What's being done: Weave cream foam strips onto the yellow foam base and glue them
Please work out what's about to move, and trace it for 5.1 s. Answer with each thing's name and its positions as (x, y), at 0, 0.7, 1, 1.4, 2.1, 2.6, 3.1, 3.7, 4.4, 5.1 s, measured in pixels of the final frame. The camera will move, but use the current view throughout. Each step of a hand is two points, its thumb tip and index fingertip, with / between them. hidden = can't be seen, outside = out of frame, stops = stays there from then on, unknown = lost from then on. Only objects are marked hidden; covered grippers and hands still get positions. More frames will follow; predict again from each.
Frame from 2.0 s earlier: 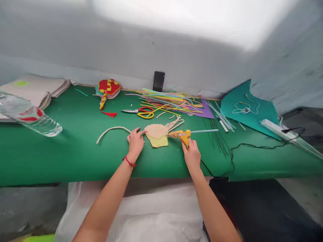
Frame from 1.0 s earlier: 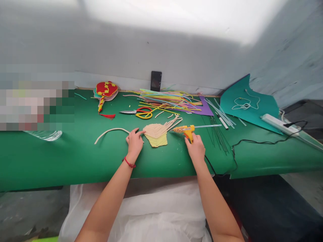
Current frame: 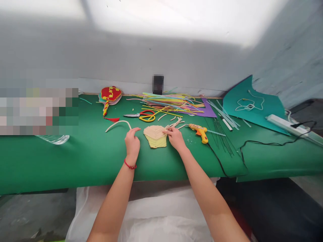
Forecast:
cream foam strip: (126, 122) (170, 132) (169, 139) (166, 143) stops
left hand: (134, 138)/(142, 130) (154, 145)/(162, 150) (141, 137)/(150, 135) (138, 136)/(143, 130) (151, 137)/(145, 130) (153, 138)/(145, 130) (153, 138)/(145, 131) (154, 148)/(149, 137) (151, 142)/(149, 133) (153, 137)/(155, 129)
right hand: (169, 133)/(163, 133) (163, 139)/(160, 138) (164, 140)/(161, 138) (162, 144)/(161, 145) (162, 145)/(161, 147) (162, 145)/(161, 146) (161, 145)/(159, 144) (161, 145)/(159, 144) (161, 144)/(159, 144) (160, 143)/(161, 143)

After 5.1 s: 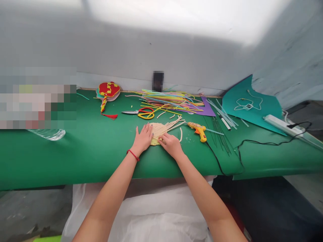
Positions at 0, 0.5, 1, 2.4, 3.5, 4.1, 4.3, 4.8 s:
cream foam strip: (165, 140) (163, 138) (163, 138) (162, 133) (165, 133) stops
right hand: (159, 140)/(159, 140) (158, 138)/(158, 138) (157, 138)/(156, 139) (157, 137)/(156, 139) (169, 131)/(170, 132) (169, 130)/(168, 131) (170, 134)/(167, 132) (168, 140)/(164, 134)

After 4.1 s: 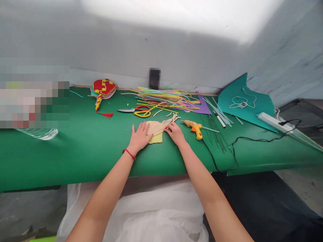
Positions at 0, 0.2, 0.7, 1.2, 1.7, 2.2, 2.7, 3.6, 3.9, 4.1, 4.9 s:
right hand: (165, 128)/(164, 129) (166, 132)/(163, 130) (164, 138)/(161, 132) (162, 139)/(160, 133) (161, 141)/(158, 135) (160, 142)/(159, 133) (161, 140)/(162, 129) (160, 141)/(159, 132) (159, 142)/(160, 130) (157, 144)/(156, 132) (154, 142)/(153, 131)

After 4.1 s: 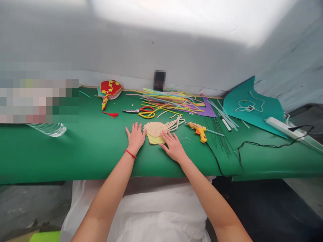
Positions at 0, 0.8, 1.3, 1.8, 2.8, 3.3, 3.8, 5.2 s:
left hand: (145, 130)/(142, 124) (144, 130)/(141, 125) (157, 136)/(158, 127) (158, 131)/(159, 133) (163, 132)/(162, 133) (163, 133)/(164, 126) (171, 141)/(167, 131) (152, 127)/(152, 121)
right hand: (160, 145)/(159, 133) (158, 142)/(157, 132) (161, 139)/(161, 130) (170, 130)/(167, 129) (168, 129)/(167, 129) (168, 129)/(167, 130) (169, 129)/(167, 130) (195, 129)/(195, 122)

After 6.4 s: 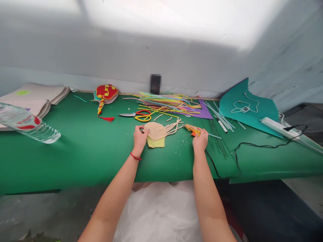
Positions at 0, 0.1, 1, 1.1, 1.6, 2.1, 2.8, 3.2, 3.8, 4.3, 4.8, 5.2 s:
cream foam strip: hidden hidden hidden hidden hidden hidden hidden hidden (184, 75) (154, 107) (170, 137) (168, 139)
left hand: (148, 130)/(144, 128) (147, 130)/(143, 126) (151, 133)/(150, 125) (157, 137)/(157, 129) (157, 140)/(154, 131) (160, 143)/(157, 133) (161, 144)/(157, 134) unknown
right hand: (197, 136)/(197, 128) (198, 136)/(197, 129) (197, 132)/(198, 126) (192, 128)/(190, 123) (161, 129)/(159, 126) (164, 104)/(162, 96) (157, 99)/(157, 100) (156, 99)/(155, 100) (173, 79)/(175, 75) (156, 110)/(151, 112) (165, 137)/(164, 140) (165, 139)/(163, 141)

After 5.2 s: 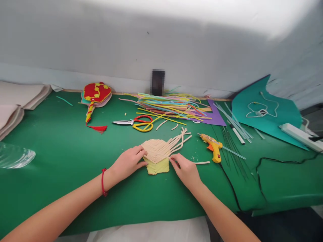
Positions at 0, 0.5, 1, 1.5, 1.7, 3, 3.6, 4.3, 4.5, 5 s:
left hand: (147, 161)/(145, 158) (151, 162)/(151, 161) (147, 154)/(148, 150) (145, 151)/(146, 153) (145, 152)/(147, 153) (154, 167)/(153, 150) (154, 167)/(153, 149) (154, 167)/(155, 150) stops
right hand: (172, 159)/(169, 160) (170, 157)/(169, 158) (167, 152)/(167, 156) (165, 157)/(165, 160) (164, 156)/(164, 163) (163, 157)/(163, 161) (163, 155)/(161, 158) (158, 153)/(157, 153) stops

